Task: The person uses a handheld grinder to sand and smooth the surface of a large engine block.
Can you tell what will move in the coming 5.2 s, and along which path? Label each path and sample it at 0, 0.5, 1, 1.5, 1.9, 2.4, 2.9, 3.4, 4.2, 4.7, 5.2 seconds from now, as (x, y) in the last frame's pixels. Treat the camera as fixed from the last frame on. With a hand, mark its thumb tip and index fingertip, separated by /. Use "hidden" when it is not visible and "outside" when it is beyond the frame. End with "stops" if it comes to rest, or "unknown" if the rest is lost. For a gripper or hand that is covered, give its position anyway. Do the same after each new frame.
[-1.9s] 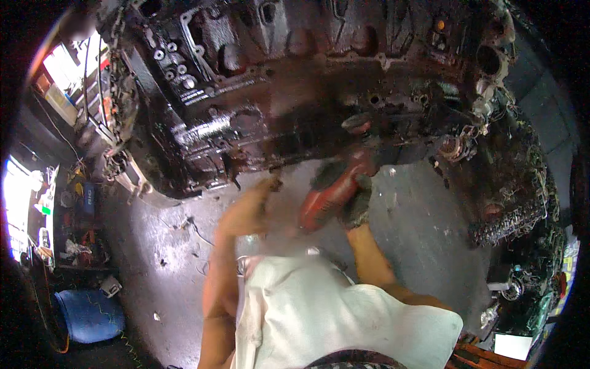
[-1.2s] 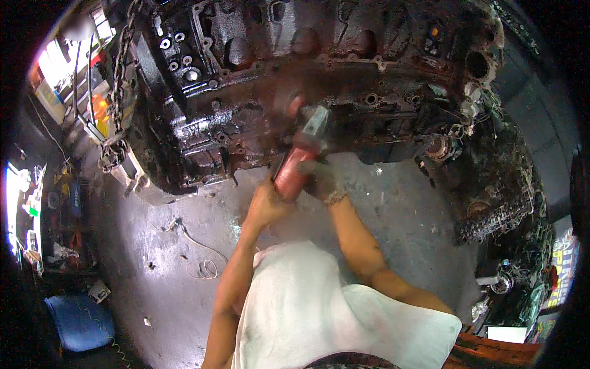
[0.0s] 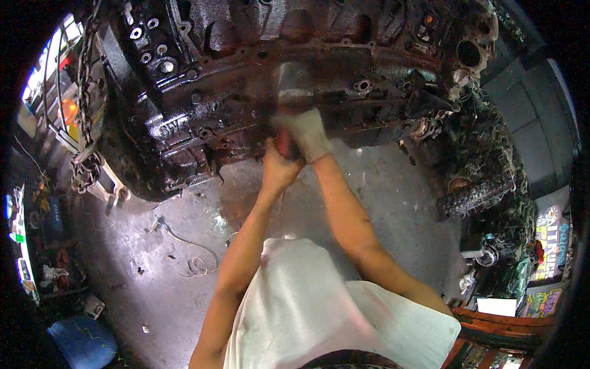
red and silver angle grinder: (293, 111) (266, 139) (282, 136) (293, 125) (338, 93) (302, 93) (241, 104) (267, 105) (275, 142) (251, 158) (256, 156)
left hand: (306, 157)/(285, 140) (290, 171)/(276, 157) (299, 172)/(288, 157) (319, 160)/(307, 146) (348, 141)/(335, 128) (325, 138)/(305, 127) (284, 145)/(270, 137) (297, 148)/(275, 136) (290, 186)/(275, 167) (270, 188)/(261, 179) (274, 188)/(260, 177)
right hand: (274, 126)/(283, 116) (259, 152)/(271, 130) (272, 147)/(280, 129) (285, 137)/(294, 118) (328, 101)/(330, 100) (288, 111)/(291, 103) (230, 123)/(242, 118) (252, 119)/(259, 116) (258, 155)/(266, 146) (246, 171)/(252, 158) (245, 174)/(250, 159)

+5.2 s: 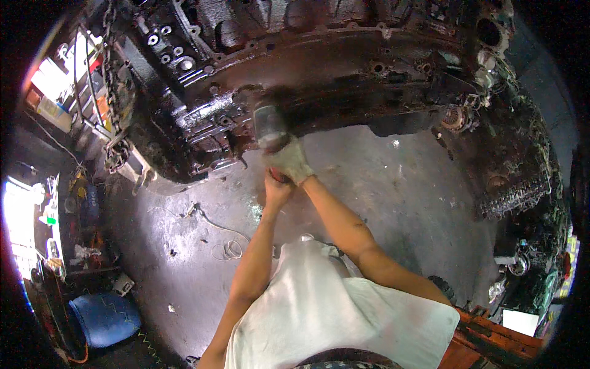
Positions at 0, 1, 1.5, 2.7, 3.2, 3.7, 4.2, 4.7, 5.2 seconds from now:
red and silver angle grinder: (274, 143) (250, 142) (241, 135) (212, 160) (208, 140) (195, 123) (191, 144) (179, 136) (182, 143)
left hand: (293, 174)/(280, 164) (273, 169)/(260, 156) (271, 165)/(256, 150) (249, 185)/(234, 175) (238, 174)/(225, 161) (231, 161)/(224, 146) (229, 169)/(221, 159) (216, 164)/(200, 151) (219, 167)/(209, 157)
right hand: (259, 159)/(266, 145) (240, 155)/(249, 132) (228, 149)/(238, 128) (205, 175)/(212, 154) (198, 156)/(208, 140) (191, 140)/(205, 131) (186, 157)/(198, 146) (173, 155)/(185, 138) (178, 162)/(189, 144)

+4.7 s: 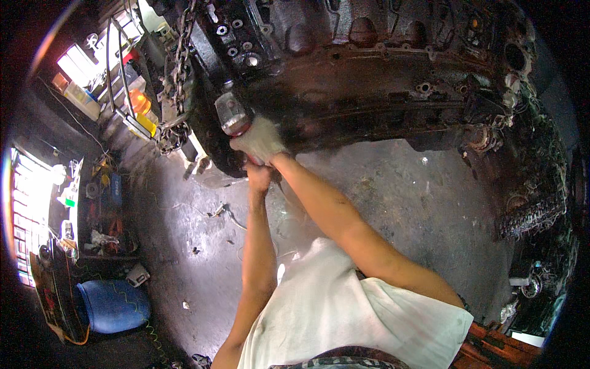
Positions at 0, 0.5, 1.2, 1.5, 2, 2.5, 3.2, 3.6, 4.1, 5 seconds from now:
red and silver angle grinder: (240, 127) (241, 135) (299, 160) (296, 158) (305, 153) (334, 142) (350, 108) (330, 91) (305, 97) (347, 127)
left hand: (273, 160)/(256, 146) (274, 164)/(263, 154) (316, 193)/(306, 184) (321, 189)/(310, 177) (331, 184)/(318, 170) (348, 171)/(338, 162) (370, 153)/(357, 140) (359, 132)/(333, 111) (338, 130)/(321, 116) (372, 164)/(359, 147)
right hand: (234, 144)/(246, 131) (239, 151)/(250, 136) (292, 176)/(299, 163) (290, 166)/(297, 152) (308, 159)/(315, 145) (327, 147)/(332, 135) (335, 122)/(342, 115) (316, 106)/(326, 102) (297, 116)/(309, 106) (342, 136)/(349, 125)

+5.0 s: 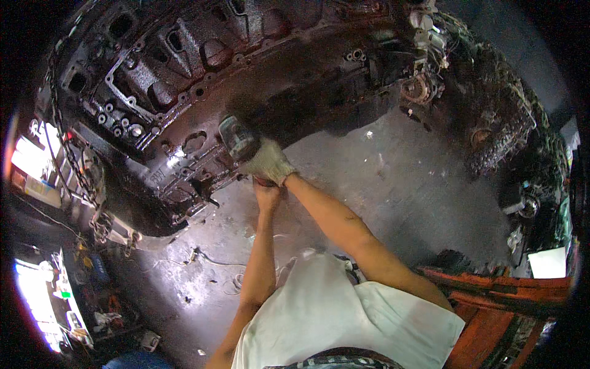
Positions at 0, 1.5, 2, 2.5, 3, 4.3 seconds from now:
red and silver angle grinder: (247, 150) (265, 122) (297, 75) (282, 85) (328, 58) (343, 104)
left hand: (286, 176)/(269, 163) (298, 152)/(282, 142) (329, 118)/(314, 107) (318, 129)/(312, 123) (352, 97)/(342, 91) (357, 142)/(339, 127)
right hand: (241, 164)/(248, 148) (260, 140)/(265, 127) (283, 89)/(293, 87) (268, 106)/(277, 97) (322, 71)/(327, 72) (334, 116)/(336, 110)

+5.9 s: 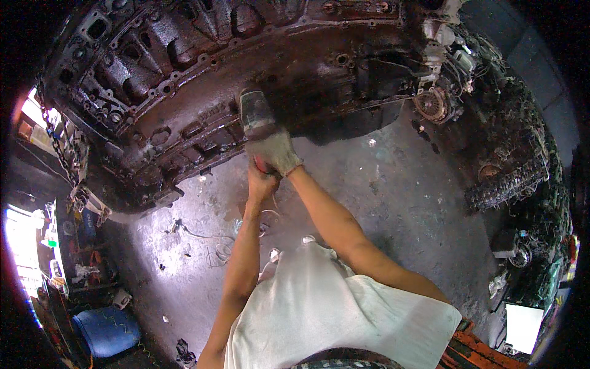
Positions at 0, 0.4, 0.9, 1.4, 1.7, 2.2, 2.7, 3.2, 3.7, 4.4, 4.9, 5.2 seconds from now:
red and silver angle grinder: (261, 132) (257, 136) (292, 140) (266, 149) (292, 142) (258, 183) (291, 165) (289, 159) (273, 160) (245, 172) (229, 151) (229, 117)
left hand: (281, 167)/(263, 151) (278, 173)/(266, 158) (297, 176)/(284, 165) (287, 178)/(276, 165) (297, 178)/(286, 164) (276, 208)/(267, 197) (295, 194)/(288, 184) (303, 189)/(290, 171) (288, 189)/(275, 178) (268, 196)/(254, 190) (255, 179)/(241, 170) (259, 155)/(245, 143)
right hand: (252, 153)/(261, 140) (251, 158)/(259, 144) (275, 160)/(284, 149) (257, 162)/(266, 151) (276, 160)/(285, 150) (248, 194)/(257, 183) (280, 175)/(288, 168) (274, 169)/(283, 161) (262, 177)/(271, 168) (238, 188)/(246, 178) (220, 170)/(229, 160) (218, 134)/(230, 125)

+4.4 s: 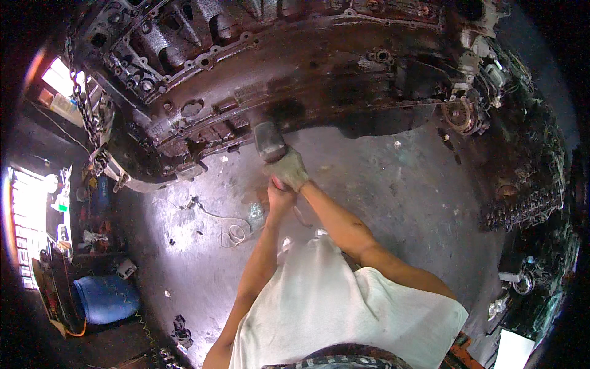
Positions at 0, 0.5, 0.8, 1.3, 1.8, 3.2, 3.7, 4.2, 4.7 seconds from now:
red and silver angle grinder: (274, 154) (261, 131) (266, 97) (258, 81) (238, 86) (387, 60) (367, 61) (378, 62) (355, 54)
left hand: (293, 181)/(280, 173) (284, 162)/(271, 151) (292, 138)/(279, 124) (284, 125)/(277, 116) (264, 130)/(253, 113) (405, 99)/(387, 78) (391, 111)/(377, 96) (395, 109)/(387, 103) (380, 100)/(368, 89)
right hand: (265, 168)/(274, 160) (250, 147)/(260, 139) (253, 112)/(266, 105) (244, 94)/(259, 90) (225, 103)/(239, 98) (376, 70)/(376, 70) (362, 76)/(363, 74) (366, 71)/(368, 67) (341, 63)/(346, 62)

